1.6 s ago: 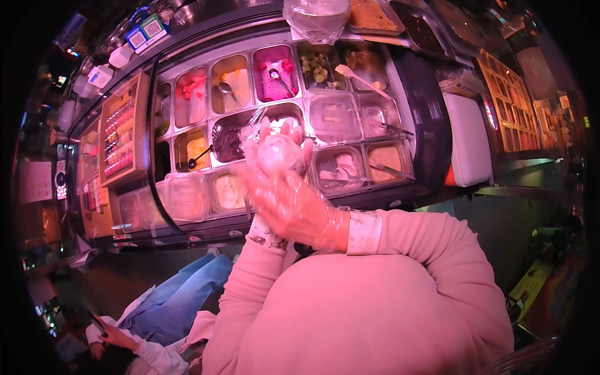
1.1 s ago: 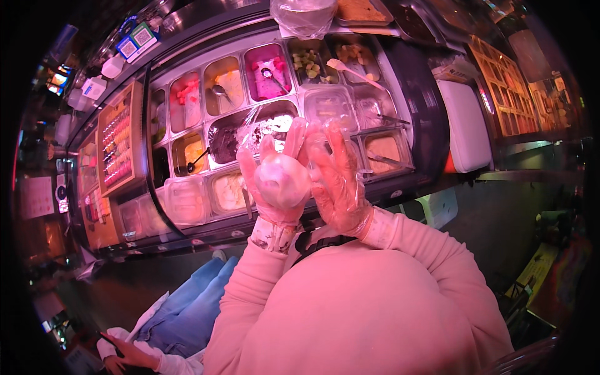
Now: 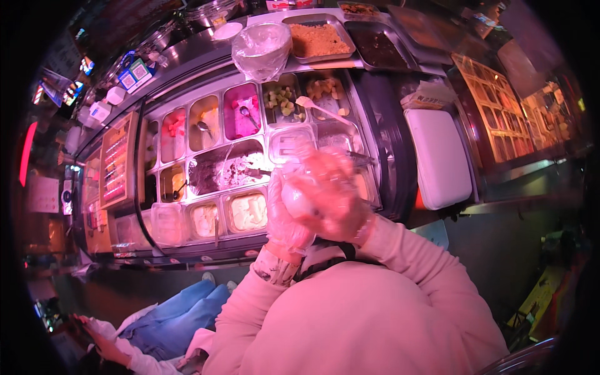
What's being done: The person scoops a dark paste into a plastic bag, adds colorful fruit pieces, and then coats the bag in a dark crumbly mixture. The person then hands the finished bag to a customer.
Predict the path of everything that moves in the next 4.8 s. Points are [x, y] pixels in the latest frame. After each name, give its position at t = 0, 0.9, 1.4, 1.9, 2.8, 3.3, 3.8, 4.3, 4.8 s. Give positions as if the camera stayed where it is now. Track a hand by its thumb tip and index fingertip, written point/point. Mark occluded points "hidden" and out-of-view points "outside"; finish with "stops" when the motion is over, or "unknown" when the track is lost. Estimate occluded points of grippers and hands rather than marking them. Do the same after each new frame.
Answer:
round filled dough ball: [300, 199] [319, 213] [316, 225] [310, 252] [317, 238] [319, 235] [323, 232] [365, 166] [392, 52]
left hand: [275, 176]/[301, 164] [278, 209]/[304, 182] [282, 221]/[303, 201] [276, 252]/[294, 229] [286, 226]/[308, 208] [286, 222]/[313, 203] [292, 220]/[315, 209] [334, 155]/[360, 144] [364, 97]/[374, 113]
right hand: [299, 209]/[298, 175] [392, 53]/[394, 50] [445, 141]/[447, 122] [418, 131]/[415, 109] [426, 152]/[427, 127] [418, 153]/[421, 127] [418, 153]/[422, 126] [374, 215]/[362, 162] [394, 35]/[385, 38]

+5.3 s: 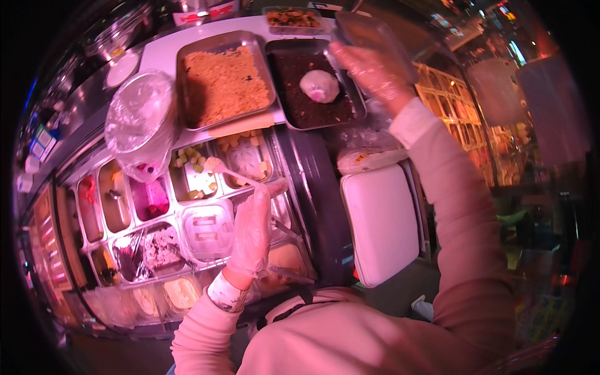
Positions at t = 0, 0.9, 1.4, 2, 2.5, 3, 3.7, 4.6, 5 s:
clear plastic glove: hidden [410, 124] [383, 251] [338, 277] [317, 267] [276, 256] hidden hidden hidden
left hand: [264, 193]/[282, 189] [329, 227]/[338, 218] [340, 255]/[341, 252] [325, 279]/[338, 264] [311, 279]/[312, 243] [216, 279]/[267, 226] [267, 33]/[284, 47] [308, 59]/[306, 58] [305, 76]/[300, 69]
right hand: [332, 57]/[333, 56] [447, 137]/[438, 128] [408, 232]/[400, 240] [407, 272]/[424, 272] [324, 311]/[322, 306] [300, 298]/[290, 293] [311, 63]/[305, 59] [320, 56]/[304, 53] [338, 76]/[325, 76]

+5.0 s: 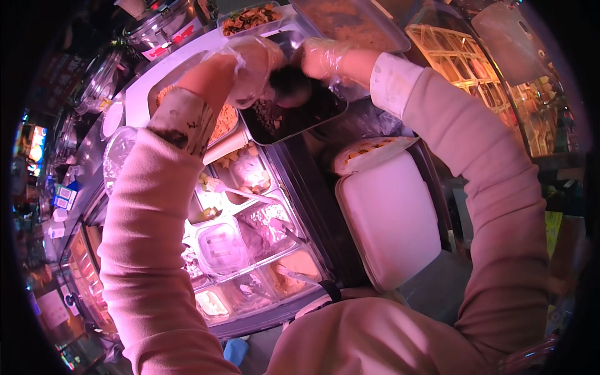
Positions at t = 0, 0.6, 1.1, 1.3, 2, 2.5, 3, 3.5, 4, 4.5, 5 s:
round filled dough ball: [291, 88] [291, 88] [280, 74] [278, 71] [278, 71] [268, 86] [289, 77] [289, 77] [289, 77] [300, 80] [286, 80]
left hand: [271, 80]/[266, 74] [249, 109]/[245, 101] [262, 132]/[262, 123] [256, 121]/[254, 109] [249, 89]/[253, 75] [260, 85]/[260, 78] [248, 88]/[254, 64] [253, 77]/[251, 71] [285, 72]/[287, 63] [260, 95]/[260, 87] [271, 79]/[262, 64]
right hand: [310, 67]/[299, 70] [314, 73]/[315, 77] [292, 94]/[291, 95] [287, 79]/[289, 81] [269, 52]/[276, 58] [294, 62]/[297, 64] [276, 51]/[271, 44] [273, 52]/[271, 52] [307, 55]/[300, 59] [293, 69]/[292, 72] [287, 59]/[284, 57]

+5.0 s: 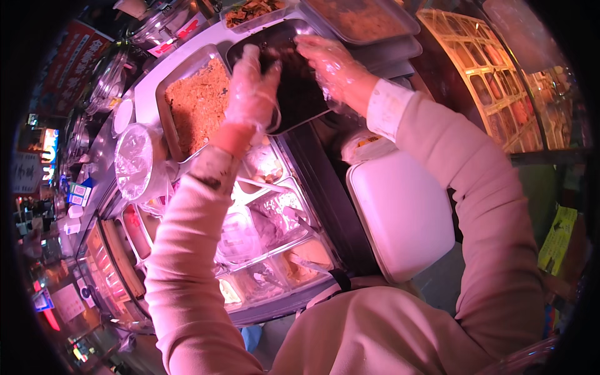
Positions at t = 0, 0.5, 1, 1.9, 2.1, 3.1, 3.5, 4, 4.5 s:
tan paper wrapper: hidden hidden hidden hidden hidden hidden hidden [223, 125] [242, 120]
left hand: [276, 68]/[266, 53] [282, 56]/[281, 53] [257, 66]/[254, 54] [293, 60]/[298, 61] [276, 59]/[275, 54] [288, 41]/[288, 37] [238, 95]/[233, 89] [211, 121]/[204, 122] [241, 148]/[240, 145]
right hand: [292, 46]/[289, 45] [286, 52]/[279, 59] [283, 34]/[286, 42] [300, 59]/[296, 59] [313, 54]/[305, 56] [299, 41]/[288, 31] [285, 61]/[281, 50] [246, 127]/[251, 124] [265, 111]/[268, 104]

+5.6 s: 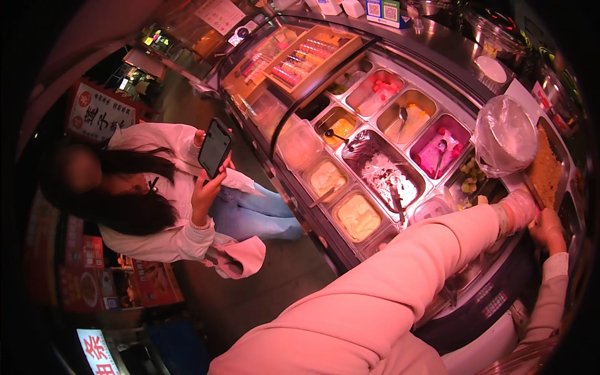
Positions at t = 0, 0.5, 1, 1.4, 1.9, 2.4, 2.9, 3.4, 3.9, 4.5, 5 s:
tan paper wrapper: hidden hidden [534, 215] [543, 199] [548, 166] [525, 138] [514, 128] [518, 129] stops
left hand: [519, 224]/[522, 219] [518, 221]/[519, 219] [519, 213]/[525, 208] [517, 218]/[523, 211] [531, 163]/[546, 167] [519, 152]/[524, 146] [520, 155]/[516, 142] [568, 187]/[564, 179] [568, 232]/[562, 228] [566, 236]/[561, 230] [577, 215]/[573, 226]
right hand: [534, 225]/[540, 227] [535, 218]/[537, 221] [549, 212]/[549, 207] [560, 205]/[561, 199] [558, 150]/[563, 142] [509, 84]/[507, 80] [530, 106]/[525, 95] [571, 241]/[566, 251] [568, 226]/[559, 235] [567, 242]/[560, 240] [577, 243]/[571, 238]

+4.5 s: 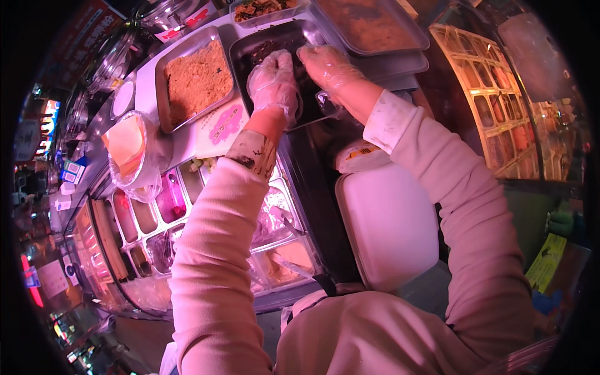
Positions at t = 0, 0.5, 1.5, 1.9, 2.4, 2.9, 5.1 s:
round filled dough ball: [298, 71] [292, 70] [303, 63] [307, 60] [272, 42] [133, 122] hidden
left hand: [287, 53]/[285, 56] [249, 37]/[277, 39] [286, 48]/[287, 52] [274, 25]/[267, 24] [228, 34]/[257, 40] [106, 124]/[119, 112] [412, 339]/[421, 329]
right hand: [299, 50]/[299, 59] [307, 31]/[302, 38] [297, 45]/[286, 54] [320, 31]/[309, 37] [265, 19]/[264, 25] [138, 94]/[135, 106] [413, 330]/[418, 321]

